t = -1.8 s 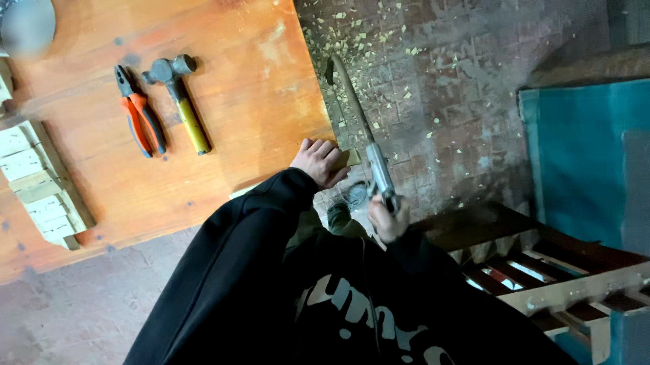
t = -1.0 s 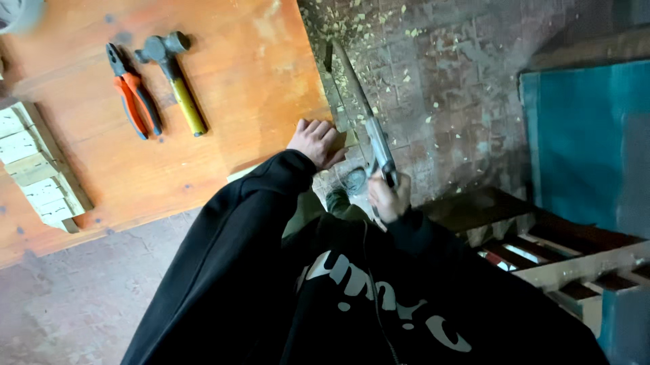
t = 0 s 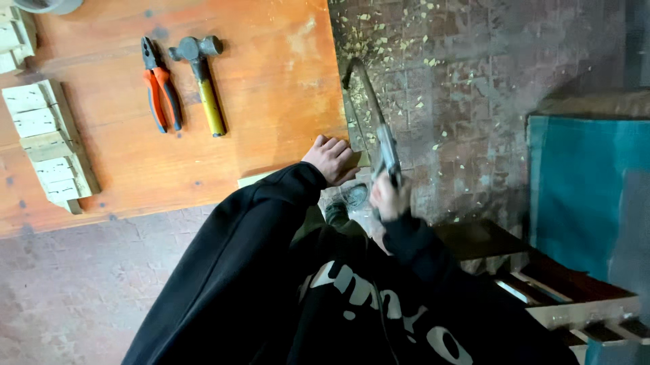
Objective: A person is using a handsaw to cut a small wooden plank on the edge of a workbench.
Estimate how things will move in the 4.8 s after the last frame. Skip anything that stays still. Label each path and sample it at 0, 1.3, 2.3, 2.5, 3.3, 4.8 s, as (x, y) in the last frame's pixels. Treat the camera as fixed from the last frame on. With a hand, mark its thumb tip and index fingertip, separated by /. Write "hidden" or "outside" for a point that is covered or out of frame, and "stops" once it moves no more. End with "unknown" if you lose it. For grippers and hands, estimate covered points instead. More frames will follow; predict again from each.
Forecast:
metal hacksaw: (381, 126) (387, 162) (382, 146) (384, 157) (385, 156) (378, 126)
right hand: (374, 179)/(380, 180) (383, 223)/(384, 237) (382, 201)/(381, 215) (380, 221)/(380, 229) (381, 217)/(381, 226) (384, 169)/(382, 179)

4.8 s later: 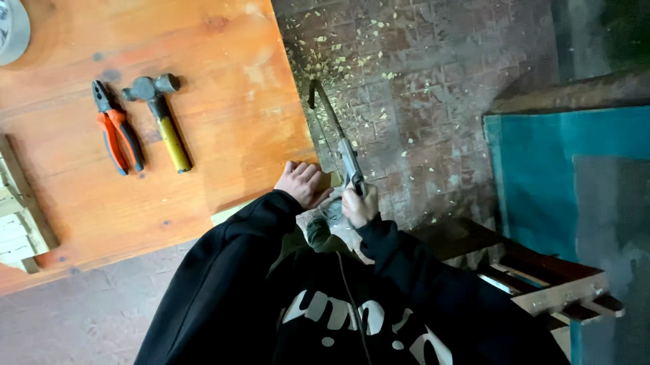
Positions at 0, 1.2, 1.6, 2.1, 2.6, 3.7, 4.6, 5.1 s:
metal hacksaw: (343, 144) (347, 153) (343, 151) (338, 141) (353, 166) (354, 169) (361, 181) (346, 155)
right hand: (354, 185)/(354, 195) (375, 194)/(363, 203) (342, 208)/(355, 213) (338, 180)/(347, 190) (352, 216)/(363, 231) (353, 222)/(364, 236) (378, 246)/(367, 252) (368, 194)/(358, 205)

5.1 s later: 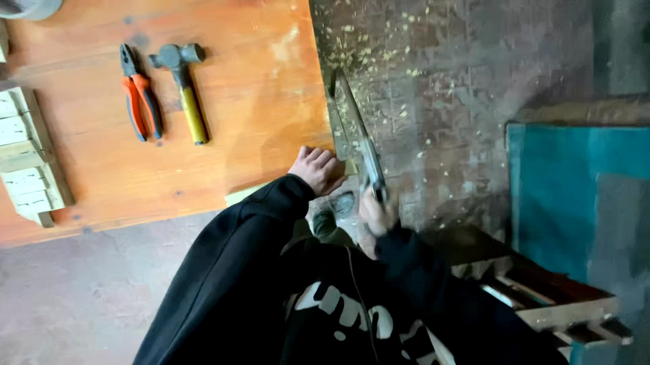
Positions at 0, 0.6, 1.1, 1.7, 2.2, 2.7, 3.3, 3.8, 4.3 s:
metal hacksaw: (365, 142) (363, 135) (374, 152) (377, 172) (362, 134) (381, 159) (370, 156) (363, 145) (367, 151)
right hand: (382, 184)/(371, 194) (361, 179)/(362, 198) (401, 209)/(393, 203) (391, 226)/(381, 242) (365, 182)/(370, 194) (372, 207)/(384, 235) (363, 201)/(364, 218) (357, 203)/(362, 207) (361, 211)/(365, 215)

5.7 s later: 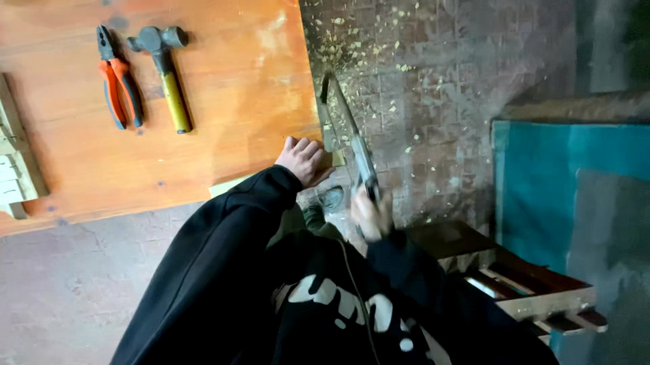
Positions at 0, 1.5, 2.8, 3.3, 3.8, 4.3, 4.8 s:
metal hacksaw: (356, 140) (353, 137) (352, 134) (351, 126) (360, 168) (352, 141) (349, 135)
right hand: (353, 185)/(364, 190) (350, 194)/(357, 204) (367, 179)/(358, 190) (357, 176)/(361, 182) (358, 227)/(366, 235) (382, 201)/(367, 192) (346, 187)/(354, 192)

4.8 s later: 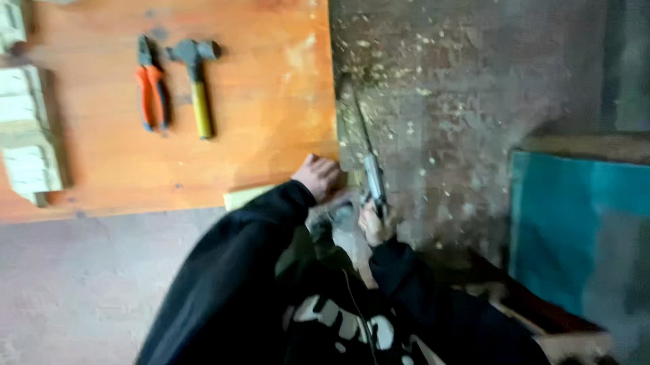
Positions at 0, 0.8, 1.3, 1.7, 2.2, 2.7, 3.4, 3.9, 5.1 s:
metal hacksaw: (370, 154) (373, 153) (377, 156) (373, 160) (371, 167) (373, 155) (379, 180) (377, 165) (395, 188)
right hand: (362, 206)/(370, 212) (362, 193)/(373, 193) (369, 197)/(376, 214) (367, 216)/(374, 229) (361, 216)/(370, 229) (369, 206)/(379, 222) (369, 234)/(378, 243) (371, 224)/(370, 224) (390, 253)/(393, 260)

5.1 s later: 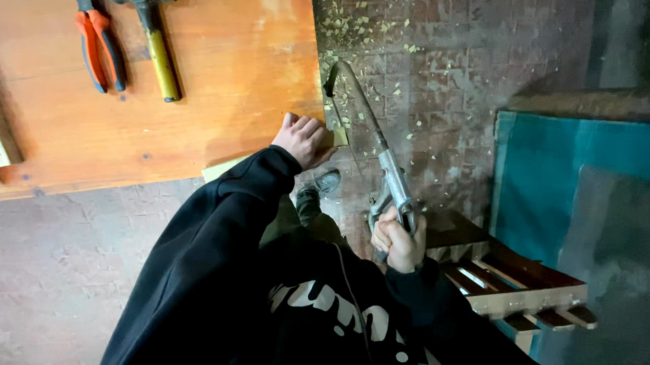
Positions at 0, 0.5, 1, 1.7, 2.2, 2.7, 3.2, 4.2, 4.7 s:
metal hacksaw: (386, 154) (362, 117) (360, 117) (359, 115) (361, 122) (351, 113) (383, 123) outside outside
small pale wooden plank: (229, 167) (229, 166) (227, 168) (230, 164) (230, 168) (228, 160) (226, 163) (225, 150) (239, 151)
left hand: (335, 148)/(321, 138) (334, 152)/(320, 140) (334, 145)/(321, 134) (335, 150)/(321, 139) (334, 149)/(322, 141) (330, 146)/(319, 142) (333, 150)/(319, 138) (301, 146)/(293, 132) (229, 121)/(223, 139)
right hand: (381, 224)/(384, 231) (356, 184)/(356, 186) (356, 172)/(356, 177) (353, 175)/(363, 187) (352, 178)/(357, 185) (353, 181)/(356, 186) (380, 192)/(374, 198) (241, 93)/(259, 92) (225, 56)/(241, 50)

